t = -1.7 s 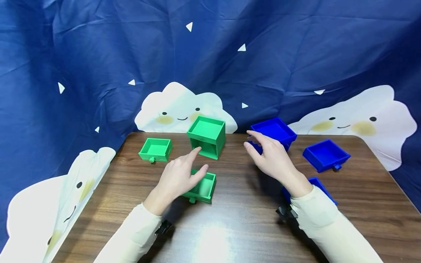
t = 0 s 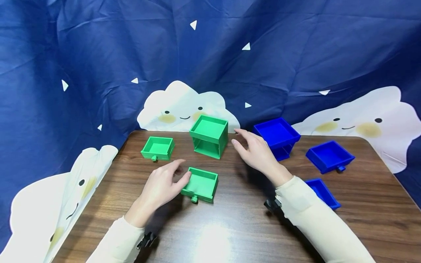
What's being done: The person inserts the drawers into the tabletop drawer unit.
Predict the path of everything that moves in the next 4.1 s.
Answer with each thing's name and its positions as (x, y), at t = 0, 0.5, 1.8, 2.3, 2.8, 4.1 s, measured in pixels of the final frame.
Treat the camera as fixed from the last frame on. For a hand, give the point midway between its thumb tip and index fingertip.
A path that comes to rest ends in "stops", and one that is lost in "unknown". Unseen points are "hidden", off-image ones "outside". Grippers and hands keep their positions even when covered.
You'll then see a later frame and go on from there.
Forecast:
left hand: (192, 167) (189, 174) (193, 195) (197, 202) (200, 204) (201, 198)
right hand: (239, 135) (234, 133) (227, 129) stops

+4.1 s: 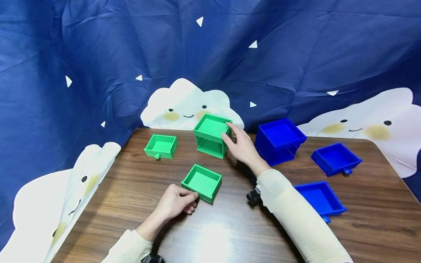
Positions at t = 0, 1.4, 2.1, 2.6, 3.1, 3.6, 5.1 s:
small green drawer: (201, 183) (201, 169) (202, 164) (202, 160) (204, 158) (205, 157) (208, 152)
left hand: (203, 197) (202, 181) (204, 175) (205, 172) (206, 170) (207, 168) (211, 163)

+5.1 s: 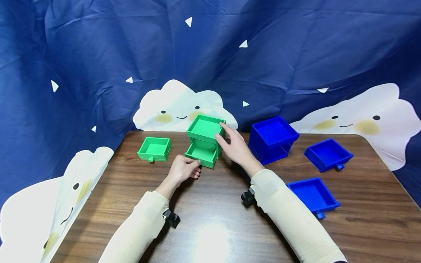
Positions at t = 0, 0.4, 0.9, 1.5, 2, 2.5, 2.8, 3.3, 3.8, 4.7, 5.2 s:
left hand: (206, 164) (207, 162) (208, 160) (209, 157) (210, 155) (210, 154) (210, 155) (204, 157) (196, 159) (178, 159) (171, 161)

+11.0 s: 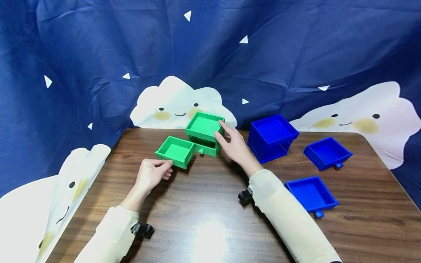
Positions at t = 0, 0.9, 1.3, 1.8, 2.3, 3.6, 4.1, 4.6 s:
small green drawer: (176, 151) (187, 151) (191, 151) (195, 151) (195, 151) (198, 149) (199, 146) (201, 144)
left hand: (178, 163) (189, 164) (193, 164) (197, 163) (198, 163) (201, 158) (203, 155) (205, 151)

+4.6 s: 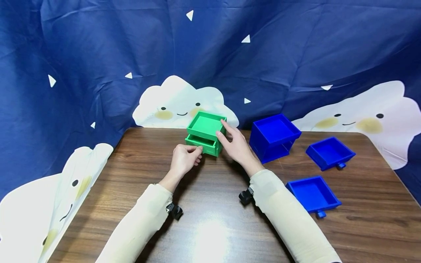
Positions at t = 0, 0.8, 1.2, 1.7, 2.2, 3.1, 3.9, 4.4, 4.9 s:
left hand: (207, 150) (210, 145) (209, 145) (208, 150) (210, 152) (225, 151) (238, 150) (245, 148) (251, 143)
right hand: (224, 126) (224, 126) (224, 125) (228, 125) (235, 135) (240, 146) (255, 152) (262, 154) (269, 157)

